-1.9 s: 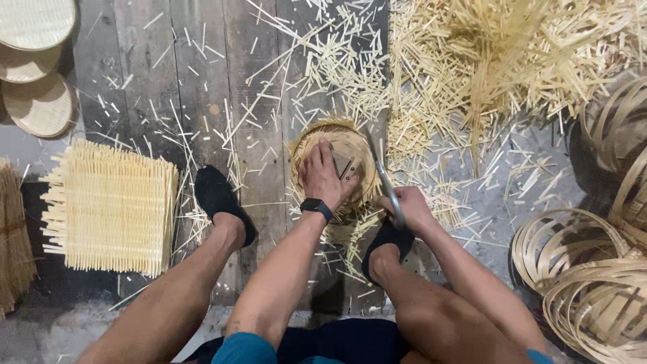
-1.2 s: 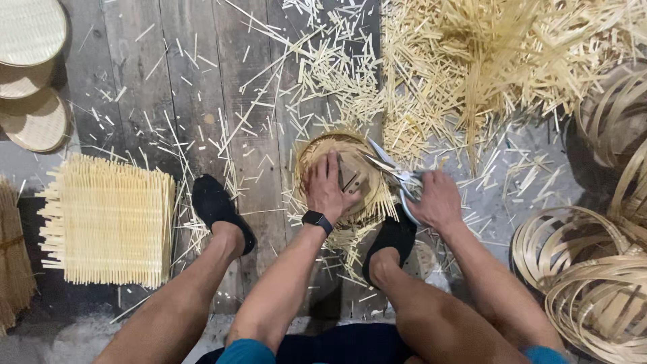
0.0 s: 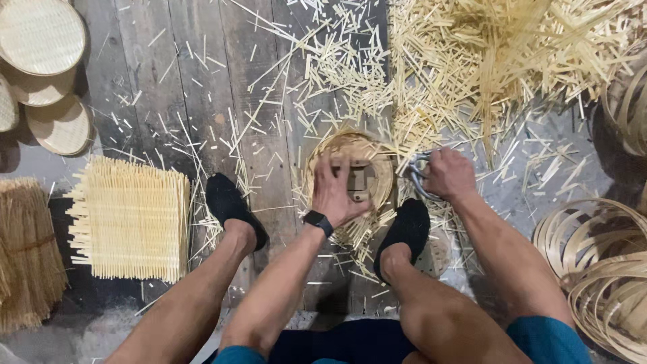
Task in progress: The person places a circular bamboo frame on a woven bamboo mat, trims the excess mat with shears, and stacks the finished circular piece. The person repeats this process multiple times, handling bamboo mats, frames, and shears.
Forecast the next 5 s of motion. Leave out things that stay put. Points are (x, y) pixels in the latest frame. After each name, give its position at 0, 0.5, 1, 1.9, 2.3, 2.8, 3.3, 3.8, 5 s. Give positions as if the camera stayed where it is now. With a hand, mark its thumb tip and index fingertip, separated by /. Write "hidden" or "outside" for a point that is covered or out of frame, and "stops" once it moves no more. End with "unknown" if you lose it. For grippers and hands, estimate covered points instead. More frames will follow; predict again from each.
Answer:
large metal shears: (414, 165) (415, 159) (410, 160) (404, 159) (406, 160) (414, 166) (411, 165) (417, 169) (457, 142)
left hand: (368, 202)/(349, 149) (362, 210)/(357, 154) (372, 177)/(343, 155) (367, 194)/(331, 153) (361, 202)/(340, 151) (354, 211)/(352, 158) (361, 206)/(347, 156) (352, 208)/(351, 155) (353, 160)/(342, 139)
right hand: (424, 167)/(434, 158) (426, 171)/(439, 159) (420, 170)/(436, 156) (414, 171)/(431, 156) (420, 169)/(431, 153) (426, 168)/(436, 161) (421, 170)/(433, 159) (425, 168)/(433, 157) (444, 170)/(477, 154)

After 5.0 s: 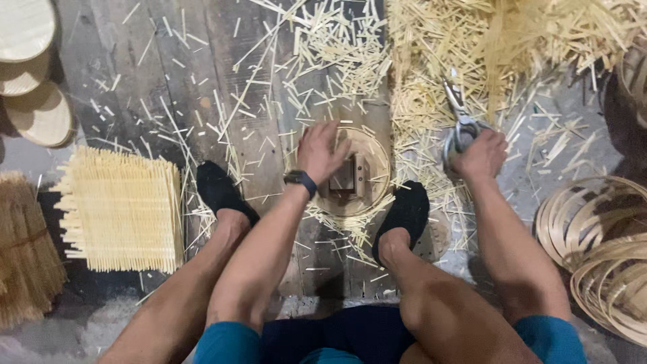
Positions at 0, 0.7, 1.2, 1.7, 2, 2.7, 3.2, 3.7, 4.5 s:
round wooden mold with block handle: (346, 173) (347, 182) (343, 182) (344, 167) (343, 163) (366, 154) (400, 164) (345, 157) (318, 147)
round woven bamboo tray: (346, 172) (348, 181) (343, 181) (344, 167) (343, 162) (355, 144) (291, 131) hidden hidden
woven bamboo mat: (122, 210) (122, 210) (122, 210) (122, 210) (122, 210) (122, 210) (122, 210) (122, 210) (111, 190)
left hand: (349, 144)/(337, 121) (364, 139)/(353, 131) (303, 175)/(303, 174) (325, 199)/(326, 193) (330, 195)/(332, 192) (331, 157)/(331, 138) (276, 161)/(281, 160) (321, 150)/(321, 145) (168, 184)/(152, 182)
right hand: (446, 151)/(482, 133) (383, 172)/(389, 176) (382, 186)/(389, 193) (381, 190)/(383, 193) (377, 185)/(382, 190) (380, 161)/(368, 152) (434, 163)/(414, 152) (396, 144)/(368, 147) (375, 162)/(369, 173)

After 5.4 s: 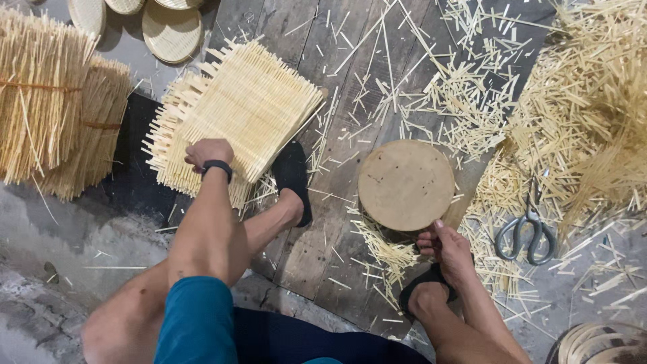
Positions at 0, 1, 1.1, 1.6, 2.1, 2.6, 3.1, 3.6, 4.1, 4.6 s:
woven bamboo mat: (248, 109) (382, 91) (419, 158) (415, 184) (423, 191) (430, 207) stops
small stack of woven bamboo mats: (231, 126) (281, 129) stops
circular bamboo frame: hidden hidden hidden hidden hidden outside outside outside outside (472, 258)
left hand: (216, 143)/(210, 153) (299, 126)/(295, 122) (339, 160)/(337, 155) (359, 176)/(353, 159) (355, 176)/(354, 170) (346, 149)/(345, 148) (354, 149)/(337, 126) outside (427, 213)/(410, 275) (397, 172)/(414, 196)
right hand: (439, 222)/(427, 229) (487, 213)/(463, 208) (503, 212)/(473, 205) (447, 210)/(450, 204) (504, 234)/(516, 229) outside outside outside (412, 274)/(428, 273) (639, 280)/(575, 267)

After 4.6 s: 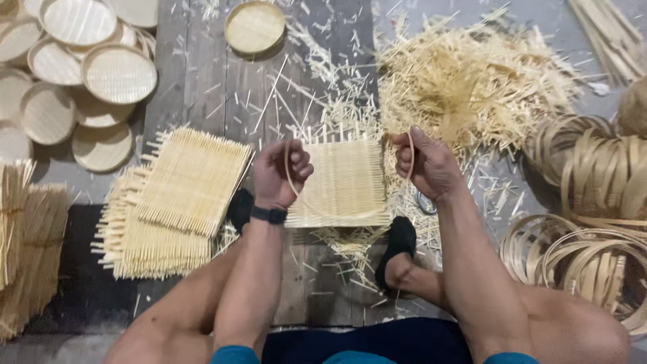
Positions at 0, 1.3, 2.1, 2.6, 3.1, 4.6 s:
woven bamboo mat: (339, 182) (339, 182) (339, 182) (339, 182) (340, 181) (317, 189)
circular bamboo frame: (349, 167) (318, 174) (327, 182) (321, 191) (332, 186) (316, 190)
left hand: (280, 136)/(297, 146) (282, 177)/(278, 173) (289, 183)/(283, 180) (288, 188)/(283, 185) (318, 157)/(318, 152) (306, 150)/(298, 156)
right hand: (417, 128)/(396, 142) (352, 168)/(357, 161) (364, 177)/(368, 173) (361, 183)/(366, 178) (310, 235)/(312, 196) (335, 145)/(334, 154)

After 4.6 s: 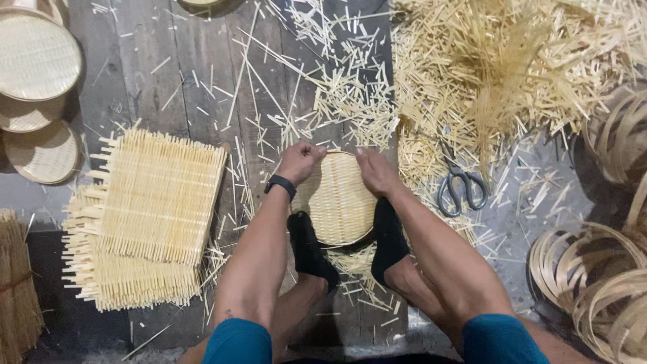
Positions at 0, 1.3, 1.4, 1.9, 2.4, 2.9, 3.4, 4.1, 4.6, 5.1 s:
large metal shears: (457, 179) (457, 179) (457, 179) (445, 170) (445, 206) (410, 190) (402, 179) stops
round wooden mold with block handle: hidden hidden hidden (324, 192) (331, 183) (351, 190) stops
woven bamboo mat: (337, 198) (337, 193) (341, 197) (326, 192) (332, 183) (352, 193) (349, 195) (344, 188) stops
circular bamboo frame: (337, 198) (337, 195) (341, 198) (325, 191) (330, 183) (351, 190) (349, 191) stops
left hand: (325, 149)/(316, 154) (330, 175)/(316, 151) (335, 176)/(326, 154) (313, 238)/(318, 224) (352, 192)/(321, 157) (359, 219)/(355, 170) (352, 213)/(359, 171) (362, 214)/(337, 166) (361, 201)/(330, 172) (361, 214)/(354, 180)
right hand: (359, 147)/(358, 152) (481, 184)/(493, 172) (516, 199)/(523, 191) (442, 193)/(465, 175) (441, 228)/(454, 230) (411, 204)/(422, 188) (406, 195)/(420, 181) (409, 189)/(422, 178) stops

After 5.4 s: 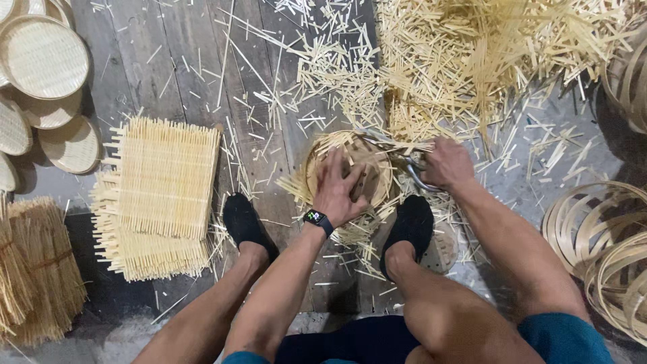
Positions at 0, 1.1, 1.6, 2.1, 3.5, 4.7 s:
large metal shears: (407, 161) (410, 158) (406, 158) (412, 168) (410, 163) (465, 191)
round wooden mold with block handle: (350, 174) (349, 181) (345, 181) (344, 181) (344, 184) (349, 187)
circular bamboo frame: (349, 174) (348, 179) (344, 180) (344, 181) (344, 183) (349, 187)
left hand: (364, 202)/(359, 162) (352, 209)/(353, 156) (365, 200)/(342, 155) (357, 198)/(342, 154) (362, 203)/(355, 166) (339, 163)/(323, 145)
right hand: (418, 167)/(434, 164) (427, 164)/(432, 151) (414, 163)/(426, 141) (420, 176)/(437, 160) (416, 174)/(435, 158) (460, 204)/(473, 203)

